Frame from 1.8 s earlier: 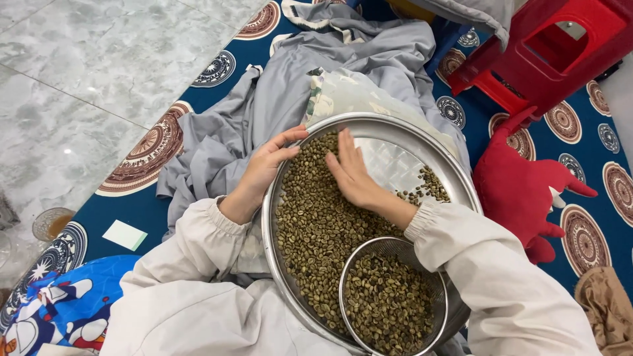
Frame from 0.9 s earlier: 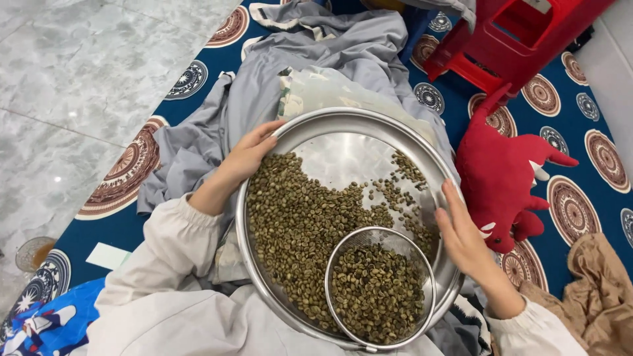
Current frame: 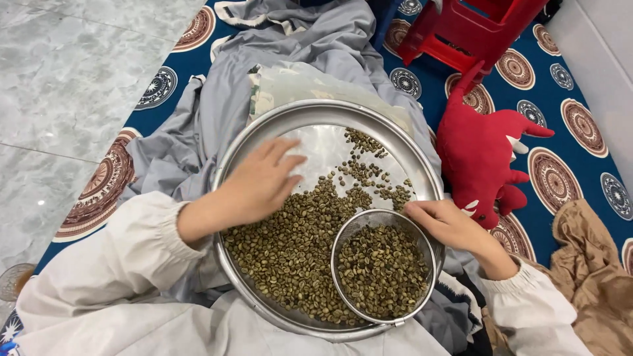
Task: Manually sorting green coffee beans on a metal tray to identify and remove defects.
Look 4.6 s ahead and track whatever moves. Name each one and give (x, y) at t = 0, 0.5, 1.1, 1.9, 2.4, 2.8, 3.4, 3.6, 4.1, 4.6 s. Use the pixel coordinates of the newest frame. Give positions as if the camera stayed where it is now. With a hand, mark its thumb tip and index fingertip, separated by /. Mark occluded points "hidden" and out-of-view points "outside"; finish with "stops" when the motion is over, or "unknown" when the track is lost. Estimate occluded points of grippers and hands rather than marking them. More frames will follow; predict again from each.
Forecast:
small round mesh sieve of beans: (383, 266) (387, 230) (279, 144) (293, 177) (348, 265) (368, 249) stops
loose green coffee beans: (292, 242) (292, 242) (304, 261) (325, 268) (322, 170) (349, 154) (340, 154) (340, 153) (342, 154) (346, 152)
left hand: (299, 177)/(305, 157) (344, 205)/(349, 190) (224, 146)/(242, 131) (237, 173)/(254, 158) (293, 239)/(315, 223) (331, 203)/(329, 209) (332, 138)/(333, 137) (332, 140)/(333, 138) (332, 135)/(330, 132) (333, 126)/(336, 134)
right hand: (410, 207)/(404, 222) (416, 192)/(418, 214) (343, 325)/(331, 285) (327, 272)/(324, 249) (337, 147)/(336, 132) (366, 128)/(365, 123) (346, 144)/(344, 137) (347, 142)/(346, 138) (357, 141)/(354, 137) (358, 129)/(355, 131)

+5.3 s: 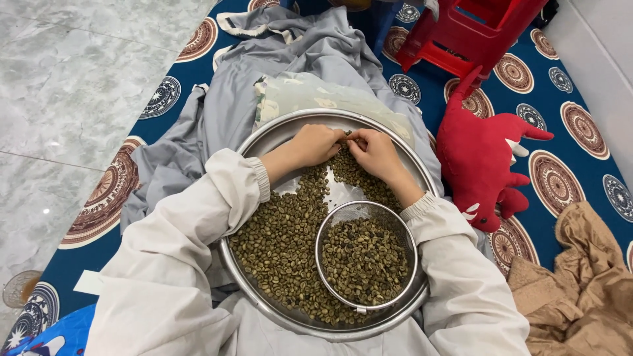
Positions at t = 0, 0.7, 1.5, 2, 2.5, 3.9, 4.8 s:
left hand: (334, 146)/(337, 140) (323, 132)/(325, 138) (326, 149)/(325, 146) (326, 145)/(325, 141) (329, 147)/(325, 143) (324, 147)/(322, 146) (322, 122)/(315, 124)
right hand: (353, 143)/(350, 140) (339, 144)/(336, 141) (337, 148)/(336, 144) (348, 134)/(346, 136) (352, 139)/(343, 139) (339, 156)/(335, 150) (341, 149)/(336, 143)

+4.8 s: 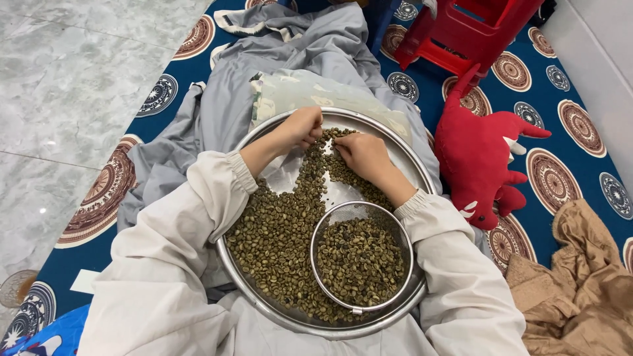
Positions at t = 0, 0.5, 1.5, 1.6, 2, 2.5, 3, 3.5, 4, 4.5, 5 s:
left hand: (322, 120)/(315, 123) (322, 146)/(326, 145) (318, 119)/(319, 124) (324, 117)/(326, 127) (312, 135)/(317, 135) (317, 141)/(318, 140) (316, 140)/(318, 138) (323, 143)/(322, 141) (321, 142)/(321, 141) (324, 143)/(319, 142) (318, 123)/(321, 134)
right hand: (341, 147)/(336, 142) (353, 123)/(351, 125) (338, 141)/(338, 140) (348, 122)/(345, 128) (343, 141)/(331, 146) (331, 147)/(329, 139) (335, 145)/(332, 140) (345, 136)/(334, 141) (334, 141)/(334, 140) (337, 142)/(338, 139) (340, 142)/(335, 139)

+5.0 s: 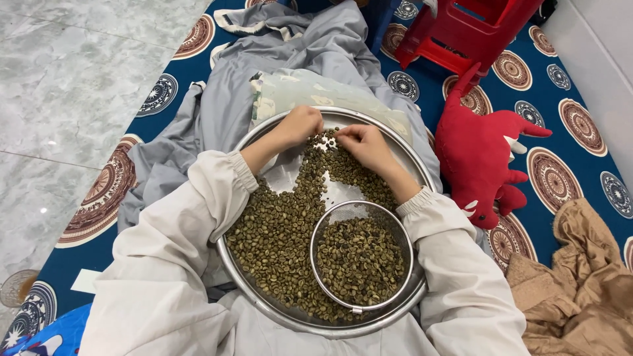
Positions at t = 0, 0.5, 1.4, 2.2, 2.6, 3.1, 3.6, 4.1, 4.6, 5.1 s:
left hand: (319, 122)/(322, 133) (325, 146)/(322, 144) (320, 125)/(324, 134) (312, 143)/(313, 142) (315, 143)/(313, 141) (320, 115)/(320, 123) (319, 131)/(321, 133) (316, 133)/(317, 132) (320, 127)/(313, 127) (323, 102)/(310, 116)
right hand: (340, 141)/(336, 138) (338, 148)/(337, 146) (337, 141)/(333, 141) (329, 150)/(328, 146) (324, 151)/(327, 148) (351, 124)/(348, 127) (338, 139)/(328, 134) (333, 144)/(330, 140) (350, 127)/(341, 123) (344, 135)/(336, 131)

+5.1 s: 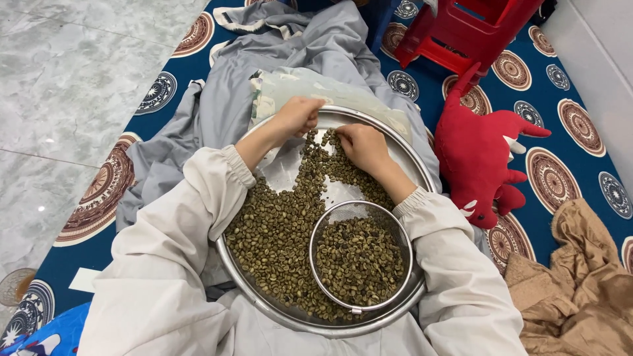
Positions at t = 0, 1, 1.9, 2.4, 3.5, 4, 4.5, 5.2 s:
loose green coffee beans: (332, 163) (333, 164) (346, 160) (346, 159) (324, 164) stops
left hand: (324, 102)/(311, 116) (320, 131)/(322, 132) (322, 142)/(323, 140) (327, 139)/(323, 134) (303, 122)/(305, 130) (309, 145)/(311, 144) (312, 149)/(309, 144) (311, 129)/(312, 136)
right hand: (344, 135)/(337, 131) (333, 134)/(330, 131) (365, 103)/(369, 108) (374, 102)/(368, 104) (326, 148)/(317, 145) (328, 148)/(320, 143) (325, 148)/(325, 144) (333, 149)/(326, 144)

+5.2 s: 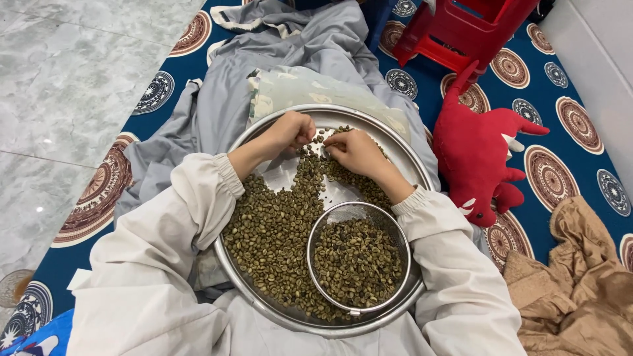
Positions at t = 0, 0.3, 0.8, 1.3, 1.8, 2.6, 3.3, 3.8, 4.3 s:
left hand: (310, 130)/(311, 137) (320, 138)/(308, 140) (314, 149)/(314, 148) (317, 143)/(314, 141) (303, 119)/(309, 121) (306, 124)/(313, 132) stops
right hand: (332, 150)/(325, 145) (329, 147)/(325, 144) (336, 151)/(326, 146) (326, 158)/(327, 154) (343, 135)/(335, 137) (323, 154)/(326, 151) (327, 157)/(323, 154) (344, 134)/(341, 134) (329, 153)/(322, 146)

